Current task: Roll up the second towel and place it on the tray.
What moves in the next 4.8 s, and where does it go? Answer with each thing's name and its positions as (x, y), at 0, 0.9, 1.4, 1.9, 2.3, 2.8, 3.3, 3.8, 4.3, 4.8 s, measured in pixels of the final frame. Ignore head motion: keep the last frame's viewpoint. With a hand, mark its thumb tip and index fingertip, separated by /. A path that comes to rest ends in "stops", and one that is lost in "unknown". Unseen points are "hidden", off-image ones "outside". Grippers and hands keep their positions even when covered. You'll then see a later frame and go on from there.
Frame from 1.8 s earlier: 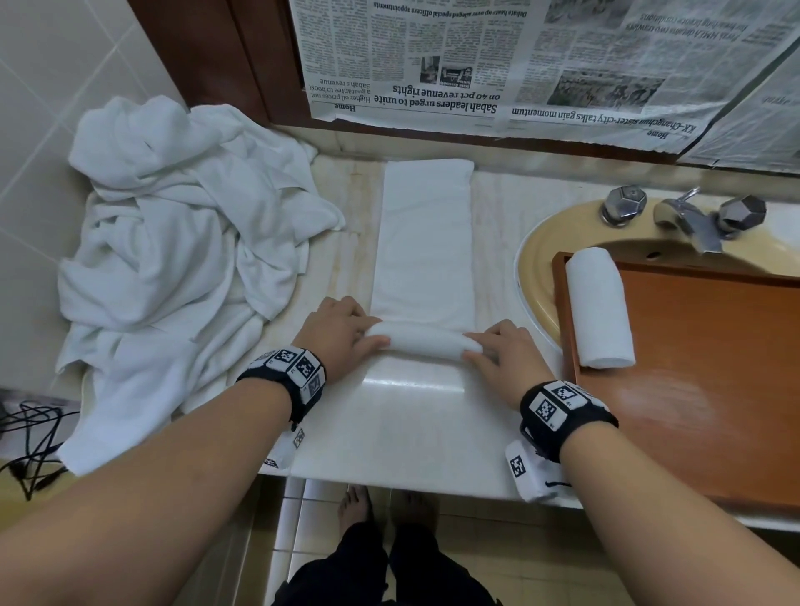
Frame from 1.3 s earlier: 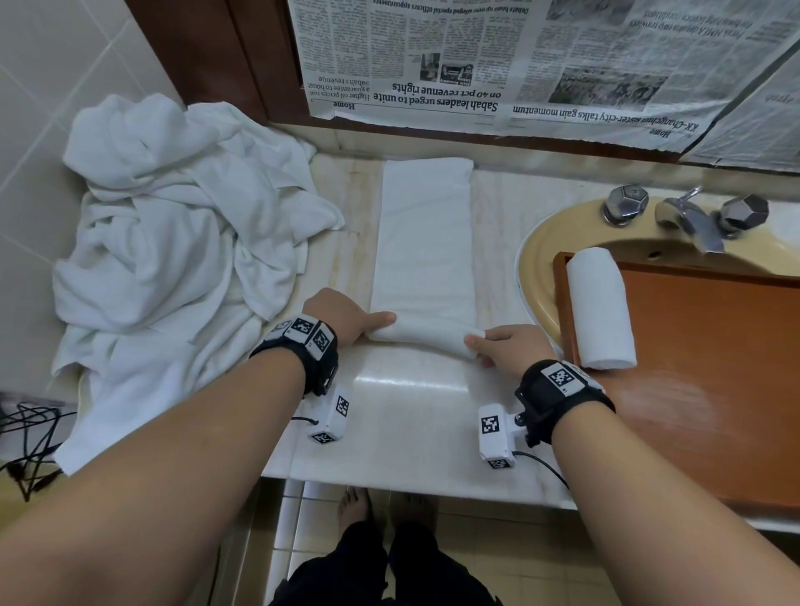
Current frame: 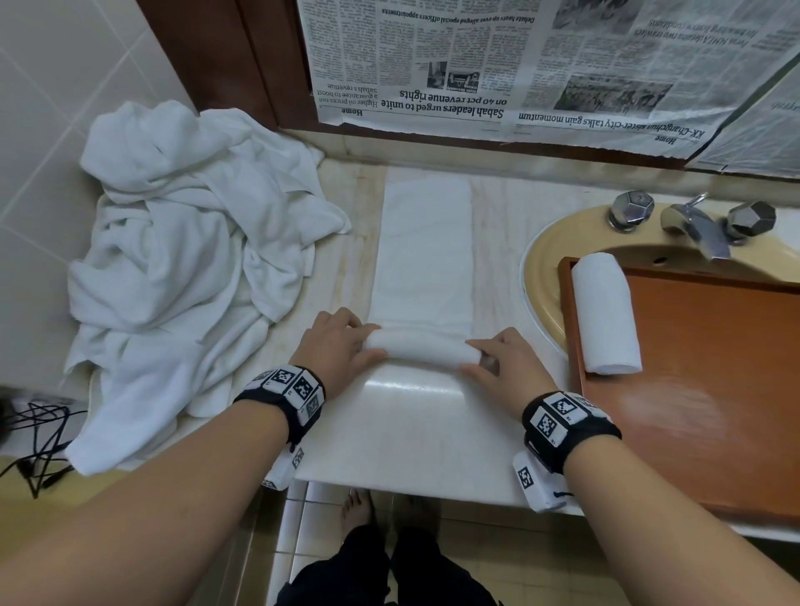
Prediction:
white towel roll: (422, 287) (422, 280) (424, 285) (423, 293) (419, 296) (420, 289) (420, 288) (424, 302) (421, 315) (421, 307)
left hand: (383, 348)/(379, 327) (382, 312)/(358, 333) (392, 348)/(377, 333) (387, 344)/(375, 323) (379, 335)/(371, 324) (379, 308)/(359, 342) (381, 310)/(375, 314) (396, 358)/(379, 321) (382, 356)/(372, 332) (376, 323)/(356, 362)
right hand: (464, 365)/(466, 344) (465, 322)/(475, 318) (455, 360)/(461, 322) (457, 362)/(467, 333) (460, 353)/(463, 332) (464, 323)/(475, 336) (463, 329)/(463, 319) (453, 370)/(460, 341) (457, 363)/(455, 347) (458, 331)/(472, 352)

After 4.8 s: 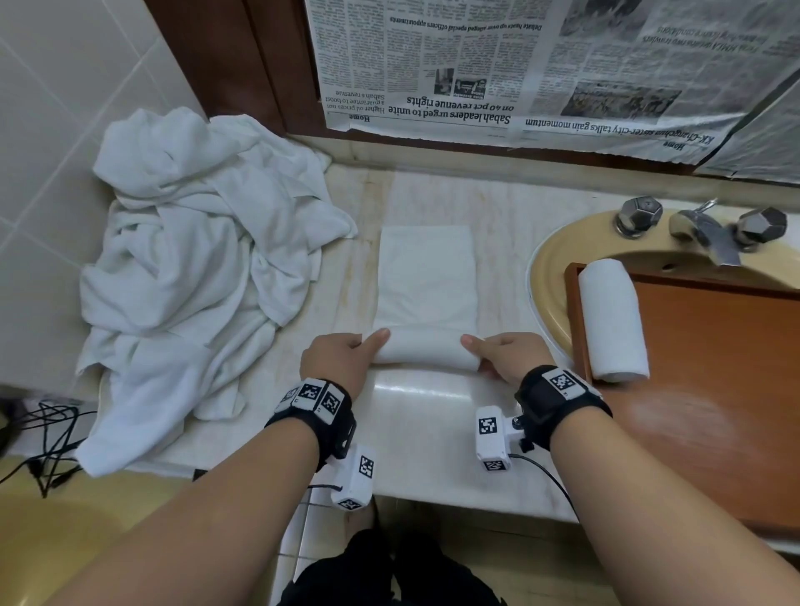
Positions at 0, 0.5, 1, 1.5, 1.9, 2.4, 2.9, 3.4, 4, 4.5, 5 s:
white towel roll: (426, 312) (426, 311) (427, 314) (426, 319) (426, 307) (425, 310) (423, 314) (422, 309) (423, 295) (425, 296) (422, 325)
left hand: (381, 328)/(362, 366) (388, 318)/(369, 327) (396, 358)/(374, 321) (389, 335)/(379, 336) (393, 306)/(361, 333) (399, 356)/(384, 319) (396, 351)/(380, 317) (396, 316)/(382, 313) (390, 274)/(363, 317) (392, 280)/(378, 286) (387, 344)/(374, 314)
right hand: (463, 337)/(477, 358) (471, 330)/(473, 335) (460, 362)/(473, 332) (468, 338)/(467, 347) (467, 311)/(475, 310) (455, 354)/(465, 323) (461, 353)/(471, 324) (459, 333)/(464, 314) (460, 293)/(470, 313) (461, 304)/(467, 291) (460, 349)/(468, 314)

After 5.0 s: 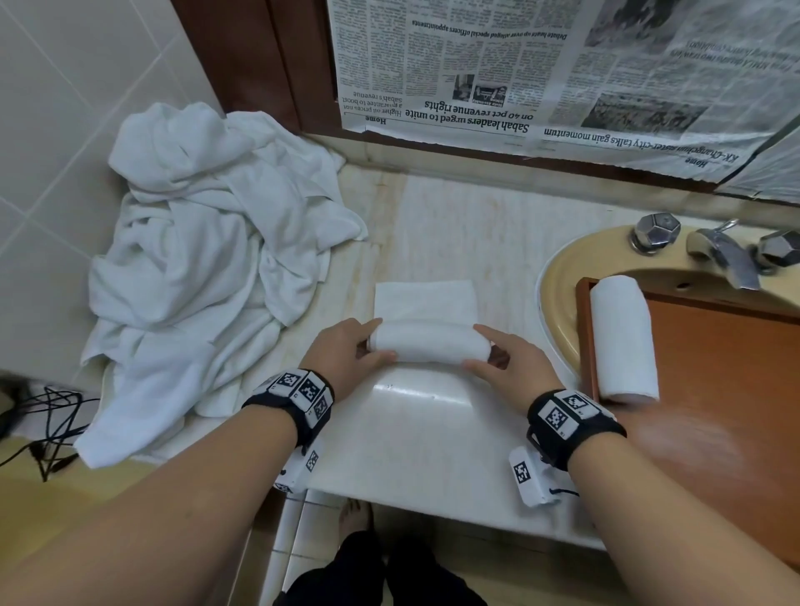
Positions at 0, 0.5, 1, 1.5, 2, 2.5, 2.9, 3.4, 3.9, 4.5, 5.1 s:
white towel roll: (428, 332) (424, 346) (427, 332) (427, 333) (423, 346) (420, 354) (416, 343) (420, 342) (416, 365) (413, 369) (412, 362)
left hand: (392, 350)/(380, 319) (380, 340)/(369, 365) (379, 313)/(358, 357) (380, 315)/(373, 308) (384, 351)/(367, 323) (372, 338)/(360, 361) (371, 319)/(353, 362) (372, 312)/(370, 316) (384, 369)/(365, 337) (383, 382)/(379, 349) (384, 361)/(376, 352)
right hand: (466, 360)/(476, 324) (465, 348)/(473, 361) (461, 315)/(477, 325) (471, 331)/(473, 320) (464, 359)/(470, 328) (461, 340)/(482, 368) (457, 320)/(475, 352) (465, 328)/(462, 326) (452, 383)/(460, 350) (450, 373)/(461, 358) (449, 351)/(460, 363)

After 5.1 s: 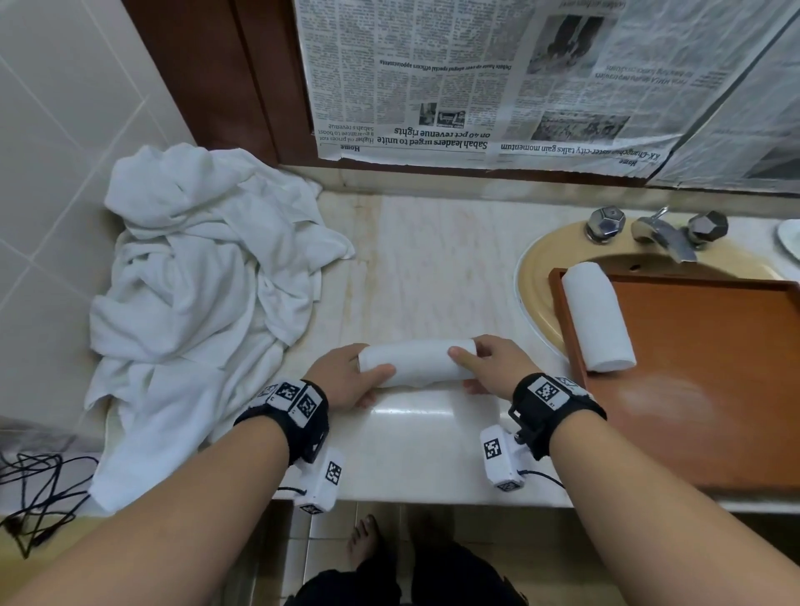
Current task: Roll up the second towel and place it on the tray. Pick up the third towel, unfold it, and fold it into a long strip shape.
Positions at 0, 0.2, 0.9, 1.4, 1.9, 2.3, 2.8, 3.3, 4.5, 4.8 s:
white towel roll: (418, 361) (422, 360) (611, 299) (643, 315) (630, 327) (612, 330) (610, 331) (607, 327) (619, 296) (619, 296)
left hand: (393, 363)/(382, 357) (404, 361)/(396, 345) (634, 230)/(628, 226) (692, 256)/(685, 255) (680, 271)/(672, 271) (651, 275)/(634, 270) (648, 277)/(626, 268) (641, 270)/(620, 264) (305, 277)/(284, 271) (210, 313)/(135, 288)
right hand: (450, 346)/(460, 357) (464, 343)/(469, 341) (705, 317)/(713, 322) (722, 338)/(742, 354) (683, 343)/(686, 345) (673, 336)/(668, 327) (671, 336)/(663, 332) (668, 336)/(662, 324) (452, 250)/(441, 215) (280, 231)/(272, 197)

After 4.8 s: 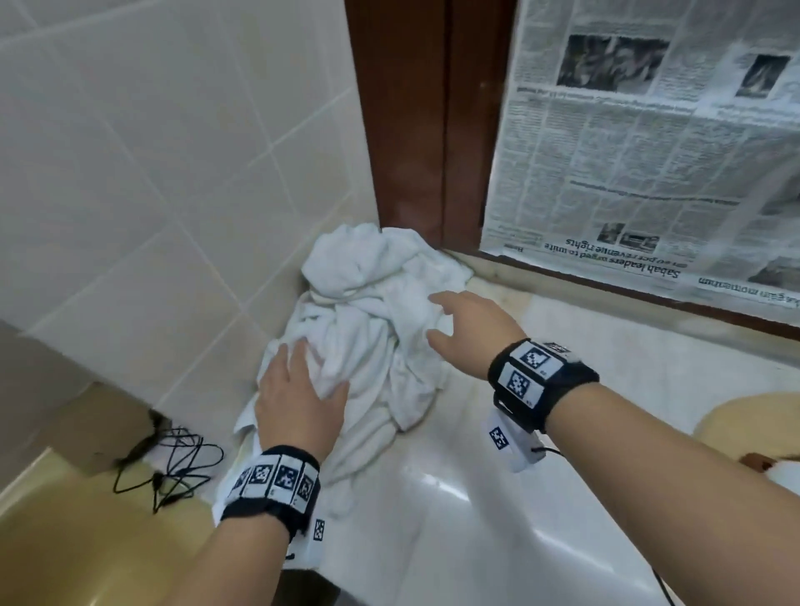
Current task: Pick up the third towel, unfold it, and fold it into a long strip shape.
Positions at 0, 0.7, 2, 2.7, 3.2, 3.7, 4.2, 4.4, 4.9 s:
loose white hand towel: hidden (335, 257) outside outside outside outside outside outside outside
left hand: (346, 383)/(299, 344) (334, 385)/(305, 348) outside outside outside (321, 507)/(325, 511) outside outside (399, 581)/(417, 590)
right hand: (429, 330)/(430, 294) (348, 240)/(361, 236) (689, 605)/outside outside outside outside outside outside outside

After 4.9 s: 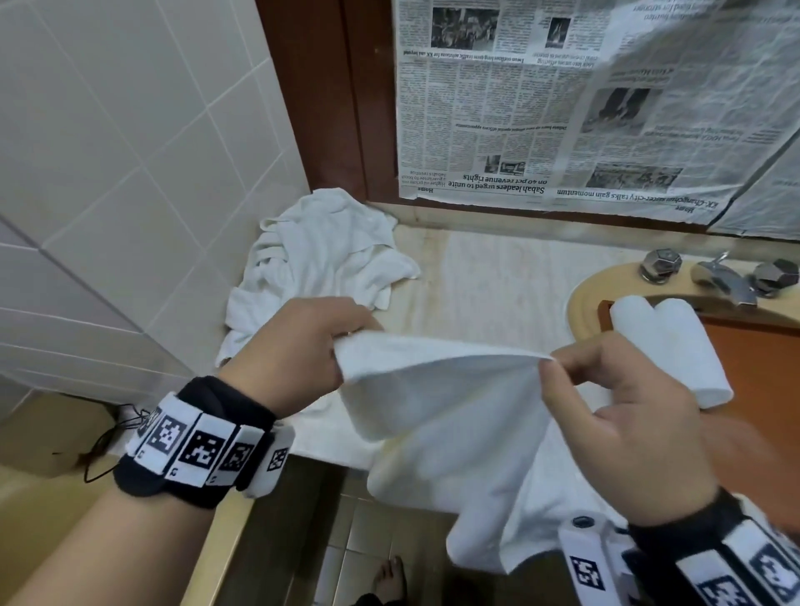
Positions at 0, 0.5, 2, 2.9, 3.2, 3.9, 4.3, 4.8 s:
loose white hand towel: (469, 431) (484, 463) (518, 471) (468, 421) (488, 359) (491, 337) (495, 353) (487, 340)
left hand: (372, 355)/(383, 349) (470, 391)/(467, 405) (410, 399)/(425, 393) (365, 336)/(363, 341) (411, 234)/(403, 240) (441, 225)/(435, 229) (499, 271)/(489, 263) (594, 354)/(565, 363)
right hand: (549, 368)/(553, 381) (553, 479)/(561, 413) (673, 461)/(672, 450) (621, 383)/(619, 380) (618, 253)/(622, 268) (567, 236)/(573, 242) (562, 256)/(571, 259) (566, 248)/(569, 248)

